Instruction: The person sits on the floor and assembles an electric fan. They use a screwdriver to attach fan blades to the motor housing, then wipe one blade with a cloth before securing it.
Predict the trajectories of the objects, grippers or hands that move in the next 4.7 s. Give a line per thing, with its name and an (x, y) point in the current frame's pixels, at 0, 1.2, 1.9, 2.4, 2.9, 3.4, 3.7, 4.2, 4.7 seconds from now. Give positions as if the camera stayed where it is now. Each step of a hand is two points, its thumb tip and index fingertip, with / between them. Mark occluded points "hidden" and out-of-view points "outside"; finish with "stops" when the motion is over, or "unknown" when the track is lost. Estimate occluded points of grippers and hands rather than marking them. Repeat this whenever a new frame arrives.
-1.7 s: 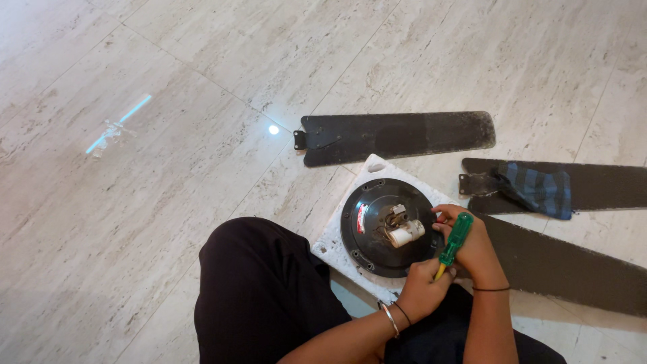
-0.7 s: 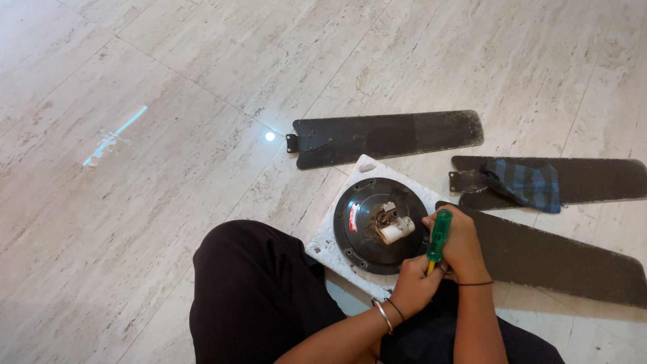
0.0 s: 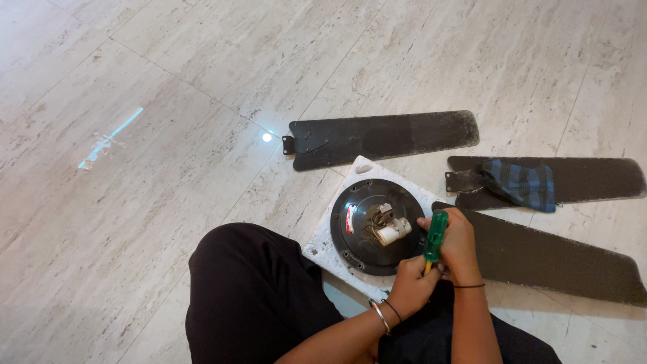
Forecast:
right hand: (421, 221)/(433, 225) (426, 221)/(427, 221) (423, 221)/(429, 214) (430, 225)/(431, 223) (428, 226)/(421, 210) (427, 222)/(426, 218) (425, 224)/(424, 216) (427, 225)/(433, 225) (425, 224)/(433, 219)

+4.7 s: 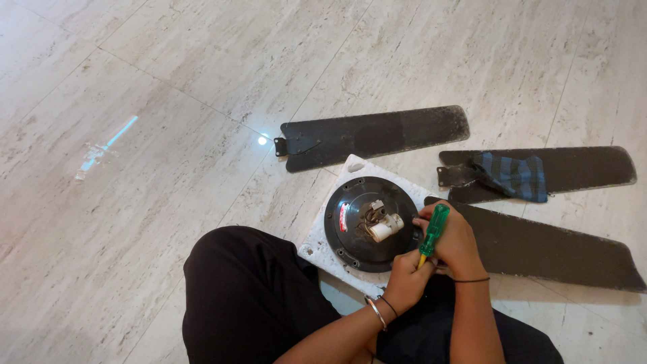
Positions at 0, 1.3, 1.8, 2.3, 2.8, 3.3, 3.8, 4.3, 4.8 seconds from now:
green-handled screwdriver: (427, 248) (441, 255) (475, 231) (475, 214) (471, 214) (467, 214) (457, 214) (456, 210) (462, 204)
left hand: (433, 260)/(434, 262) (445, 265)/(444, 256) (436, 251)/(444, 257) (434, 257)/(437, 255) (435, 257)/(438, 256) (435, 257)/(439, 256) (442, 257)/(438, 242) (494, 206)/(488, 184) (476, 213)/(466, 194)
right hand: (418, 221)/(426, 216) (448, 256)/(441, 236) (473, 237)/(479, 213) (469, 219)/(482, 198) (467, 219)/(476, 200) (462, 218)/(468, 203) (454, 219)/(458, 209) (480, 216)/(454, 202) (450, 209)/(451, 204)

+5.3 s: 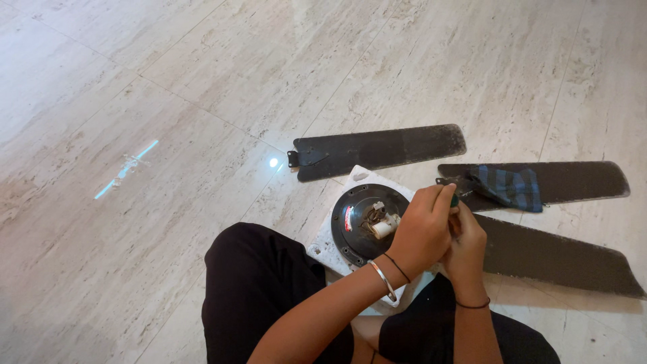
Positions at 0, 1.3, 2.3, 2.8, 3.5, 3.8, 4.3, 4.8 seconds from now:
green-handled screwdriver: (450, 203) (433, 203) (442, 212) (435, 210) stops
left hand: (448, 214)/(453, 186) (425, 209)/(435, 185) (446, 220)/(440, 196) (431, 215)/(435, 193) (440, 220)/(440, 190) (430, 216)/(439, 189) (437, 214)/(439, 195) (437, 218)/(439, 194)
right hand: (437, 220)/(445, 199) (437, 236)/(444, 207) (442, 220)/(450, 208) (438, 223)/(441, 211) (438, 221)/(442, 208) (439, 226)/(441, 207) (437, 227)/(438, 211) (427, 225)/(435, 207)

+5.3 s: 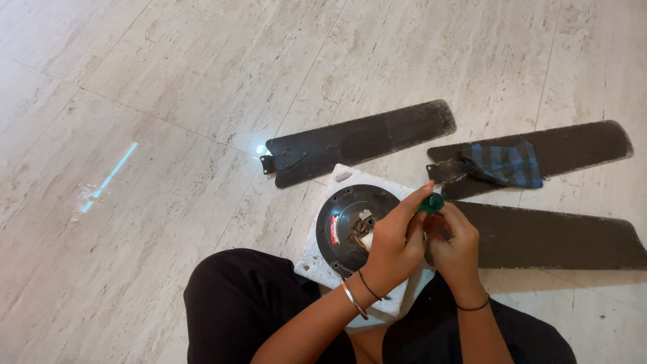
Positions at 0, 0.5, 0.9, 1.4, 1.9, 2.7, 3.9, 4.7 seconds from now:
green-handled screwdriver: (428, 206) (428, 214) (435, 211) (428, 216) (432, 217) (427, 226) (440, 198) (431, 194)
left hand: (422, 216)/(430, 185) (423, 222)/(435, 193) (425, 218)/(439, 191) (431, 223)/(437, 191) (422, 223)/(425, 204) (434, 231)/(429, 213) (479, 195)/(445, 211) (465, 180)/(444, 196)
right hand: (429, 222)/(430, 202) (425, 220)/(428, 201) (436, 226)/(433, 198) (428, 223)/(426, 205) (425, 225)/(427, 203) (419, 234)/(421, 214) (412, 218)/(413, 206) (435, 216)/(430, 203)

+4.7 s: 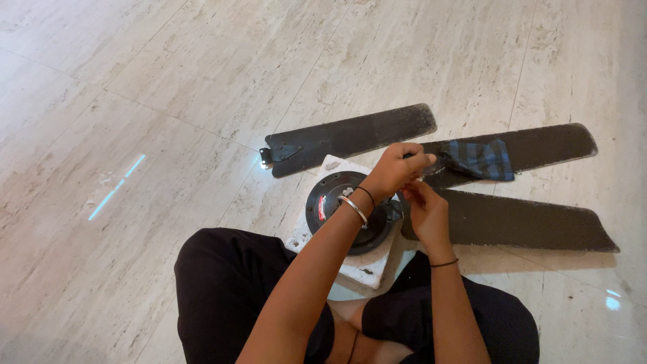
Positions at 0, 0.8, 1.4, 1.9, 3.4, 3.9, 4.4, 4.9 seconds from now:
green-handled screwdriver: (406, 172) (400, 164) (399, 161) (401, 160) (406, 165) (402, 163) (403, 161) (408, 168)
left hand: (432, 155)/(415, 170) (414, 134)/(406, 156) (411, 129)/(401, 145) (414, 133)/(403, 147) (417, 142)/(410, 156) (411, 136)/(412, 161) (417, 139)/(415, 163) (422, 147)/(411, 167)
right hand: (412, 194)/(407, 183) (421, 188)/(418, 178) (416, 193)/(413, 182) (402, 199)/(406, 193) (396, 199)/(404, 185) (394, 204)/(398, 198) (396, 206)/(398, 200) (399, 201)/(401, 196)

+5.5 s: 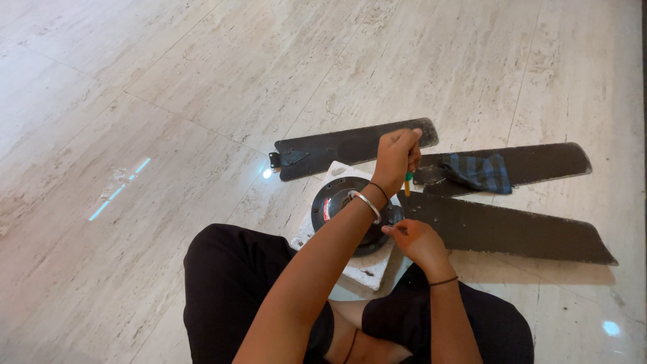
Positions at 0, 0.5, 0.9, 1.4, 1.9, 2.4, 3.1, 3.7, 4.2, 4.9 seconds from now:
green-handled screwdriver: (408, 177) (307, 217) (278, 230) (284, 228) (350, 255) (426, 283) (420, 277) stops
dark fan blade: (504, 226) (504, 226) (495, 227) stops
left hand: (420, 131)/(411, 154) (293, 167)/(287, 184) (251, 196)/(250, 209) (254, 191)/(257, 204) (318, 231)/(322, 235) (317, 224)/(321, 229) (300, 224)/(302, 226) (307, 227)/(306, 224) stops
right hand: (385, 229)/(396, 236) (441, 220)/(459, 213) (452, 237)/(451, 233) (468, 242)/(474, 243) (353, 267)/(354, 251) (436, 286)/(428, 277) (424, 270)/(425, 266) (447, 241)/(448, 236) stops

